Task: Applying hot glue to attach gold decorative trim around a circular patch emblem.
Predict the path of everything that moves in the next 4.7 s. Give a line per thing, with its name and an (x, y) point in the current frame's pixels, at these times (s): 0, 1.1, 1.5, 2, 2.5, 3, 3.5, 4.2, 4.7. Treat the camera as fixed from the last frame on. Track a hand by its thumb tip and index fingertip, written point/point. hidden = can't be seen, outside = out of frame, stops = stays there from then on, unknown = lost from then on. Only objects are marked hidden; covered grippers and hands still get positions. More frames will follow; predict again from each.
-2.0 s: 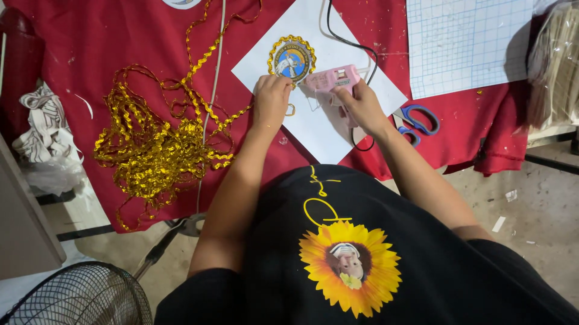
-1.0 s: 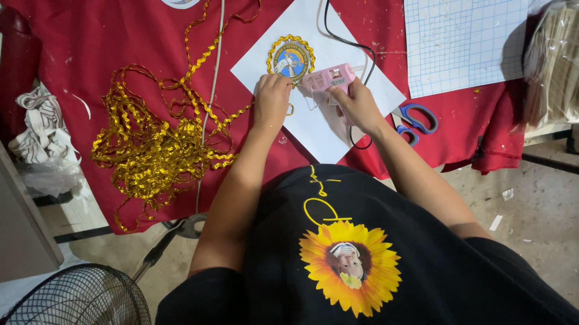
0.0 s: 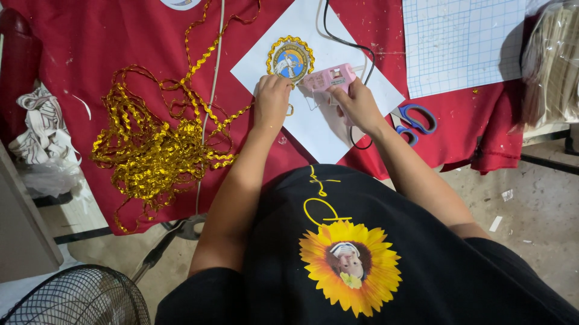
pink hot glue gun: (333, 79) (343, 76) (347, 74) (346, 75) (343, 77) (344, 76) (421, 71) (464, 66) (463, 72)
right hand: (333, 87)/(336, 88) (342, 85)/(341, 83) (344, 82)/(344, 83) (343, 83)/(344, 83) (340, 86)/(341, 83) (343, 84)/(345, 83) (434, 73)/(411, 75) (446, 82)/(446, 85) (298, 96)/(304, 109)

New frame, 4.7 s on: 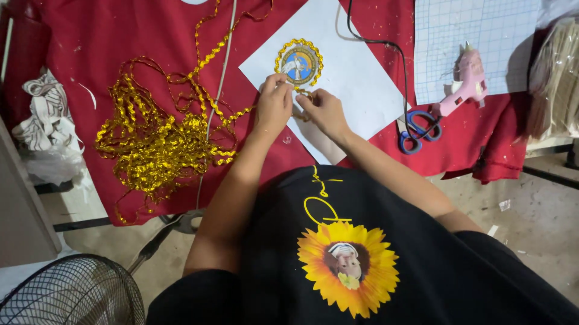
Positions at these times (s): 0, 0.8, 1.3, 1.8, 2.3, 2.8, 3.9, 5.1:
left hand: (290, 90)/(291, 86) (293, 102)/(297, 89) (294, 103)/(300, 90) (296, 103)/(302, 91) stops
right hand: (302, 95)/(307, 108) (317, 90)/(319, 88) (317, 87)/(324, 87) (317, 86)/(326, 87) (316, 85)/(326, 87) (319, 88)/(324, 85) (317, 79)/(322, 80) (323, 71)/(326, 75)

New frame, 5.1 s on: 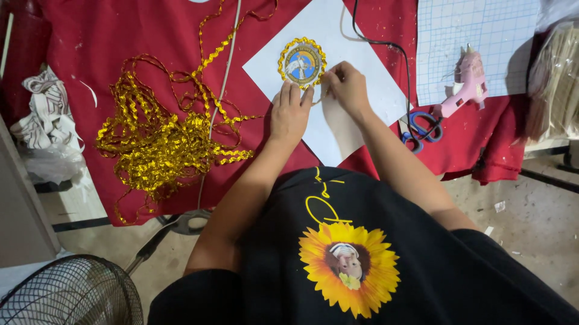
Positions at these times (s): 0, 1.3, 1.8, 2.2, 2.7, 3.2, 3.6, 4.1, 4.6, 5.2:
round blue eagle emblem patch: (301, 63) (303, 65) (303, 63) (302, 64) (303, 64) (301, 63) (300, 63) (302, 61) (302, 59) (304, 52)
left hand: (304, 101)/(309, 87) (295, 96)/(296, 85) (297, 95)/(297, 85) (295, 93)/(296, 85) (297, 92)/(295, 87) (295, 92)/(294, 90) (298, 89)/(294, 87) (301, 90)/(299, 88) (299, 83)/(294, 81) (306, 104)/(301, 101)
right hand: (327, 71)/(330, 75) (311, 111)/(311, 103) (317, 95)/(309, 87) (338, 83)/(337, 79) (320, 101)/(312, 84) (334, 84)/(338, 82) (346, 78)/(342, 84) (317, 92)/(316, 85) (430, 77)/(426, 83) (347, 81)/(344, 79)

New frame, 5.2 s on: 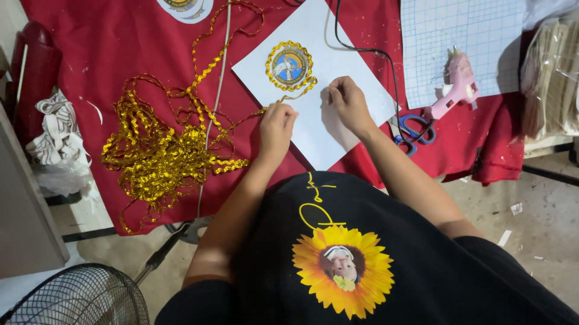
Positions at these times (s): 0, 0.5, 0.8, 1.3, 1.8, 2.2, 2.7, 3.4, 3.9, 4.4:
round blue eagle emblem patch: (289, 66) (288, 64) (285, 64) (283, 63) (289, 57) (289, 57) (289, 57) (293, 56) (334, 38) (352, 51)
tangled gold zigzag trim: (165, 155) (161, 155) (160, 154) (158, 154) (160, 157) (158, 157) (158, 157) (158, 152) (160, 156) (155, 172)
left hand: (294, 114)/(289, 112) (294, 111)/(291, 107) (290, 113)/(290, 110) (291, 111)/(290, 107) (292, 110)/(285, 106) (309, 103)/(320, 100) (322, 119)/(331, 104) (282, 58)/(266, 47) (304, 23)/outside (317, 30)/outside
right hand: (334, 90)/(331, 89) (304, 112)/(304, 104) (302, 116)/(297, 103) (305, 114)/(306, 103) (327, 91)/(328, 89) (349, 99)/(344, 112) (336, 102)/(338, 99) (363, 108)/(369, 109) (379, 79)/(374, 80) (380, 84)/(383, 80)

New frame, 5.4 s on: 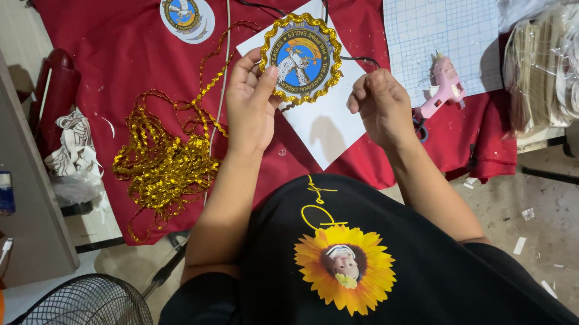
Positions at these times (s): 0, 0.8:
round blue eagle emblem patch: (301, 59) (276, 56)
left hand: (271, 70)/(264, 52) (244, 67)/(236, 46)
right hand: (379, 74)/(368, 86) (363, 99)/(362, 75)

